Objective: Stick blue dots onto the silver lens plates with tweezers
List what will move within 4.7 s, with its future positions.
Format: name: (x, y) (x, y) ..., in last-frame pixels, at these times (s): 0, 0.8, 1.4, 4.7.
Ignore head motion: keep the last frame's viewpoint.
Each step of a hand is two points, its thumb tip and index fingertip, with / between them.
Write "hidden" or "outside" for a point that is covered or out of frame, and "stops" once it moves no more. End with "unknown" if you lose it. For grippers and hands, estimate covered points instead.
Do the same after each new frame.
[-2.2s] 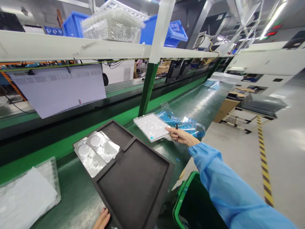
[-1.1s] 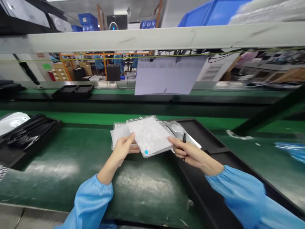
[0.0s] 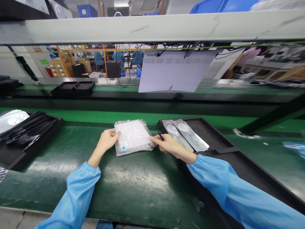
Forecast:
black tweezers: (162, 139) (165, 138) (166, 137) (266, 139)
right hand: (146, 137)/(152, 144) (149, 140)/(155, 146) (150, 139)/(155, 145) (251, 137)/(257, 136)

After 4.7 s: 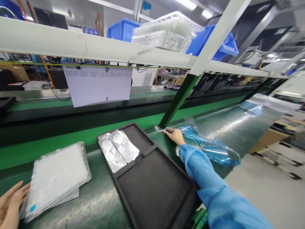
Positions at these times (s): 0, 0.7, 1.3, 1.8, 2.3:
clear plastic tray with white sheet and blue dot: (58, 176) (58, 176) (65, 169) (69, 167) (67, 168)
black tweezers: (169, 130) (149, 135) (75, 157) (93, 157) (92, 160)
right hand: (163, 131)/(165, 129) (141, 136)/(141, 136) (64, 163)/(69, 158) (82, 166)/(87, 165) (80, 168)/(86, 168)

